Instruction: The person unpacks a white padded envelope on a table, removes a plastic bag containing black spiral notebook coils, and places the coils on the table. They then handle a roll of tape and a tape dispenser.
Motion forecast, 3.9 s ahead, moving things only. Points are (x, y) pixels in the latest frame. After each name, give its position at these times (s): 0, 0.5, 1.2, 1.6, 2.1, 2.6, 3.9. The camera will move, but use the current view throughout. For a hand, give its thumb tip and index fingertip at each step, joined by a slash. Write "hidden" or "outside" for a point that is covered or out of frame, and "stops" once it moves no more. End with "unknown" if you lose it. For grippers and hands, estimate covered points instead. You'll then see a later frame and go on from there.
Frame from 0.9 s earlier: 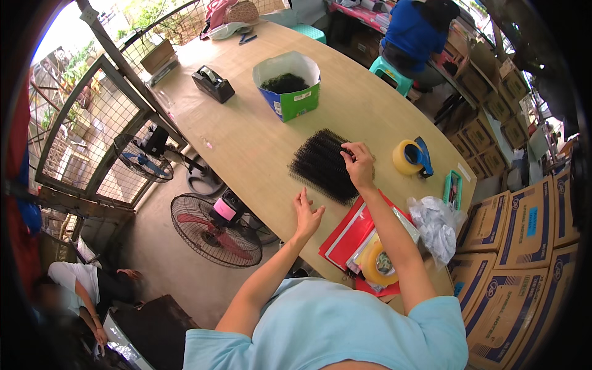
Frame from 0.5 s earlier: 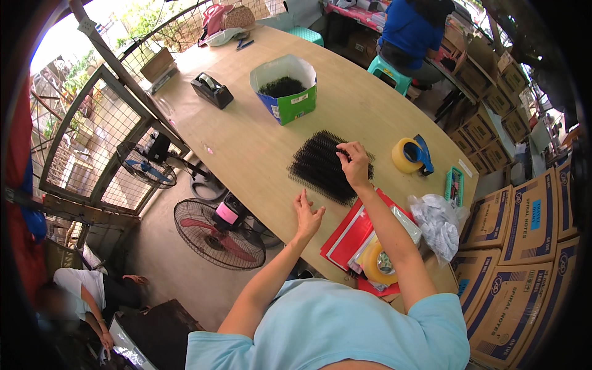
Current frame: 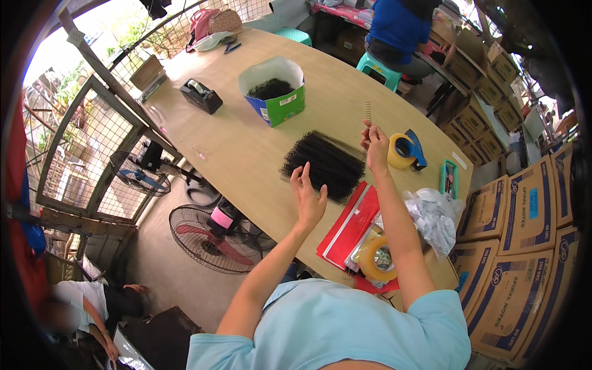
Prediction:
single black spiral coil: (368, 128) (389, 143) (388, 153) (396, 163) (368, 187) (322, 194) hidden
left hand: (325, 187)/(307, 164) (355, 177)/(358, 160) unknown
right hand: (370, 126)/(365, 122) (392, 134)/(391, 126) (393, 145)/(396, 142) (406, 159)/(409, 155) (384, 205)/(386, 200) (359, 200)/(357, 194) (319, 152)/(322, 144)

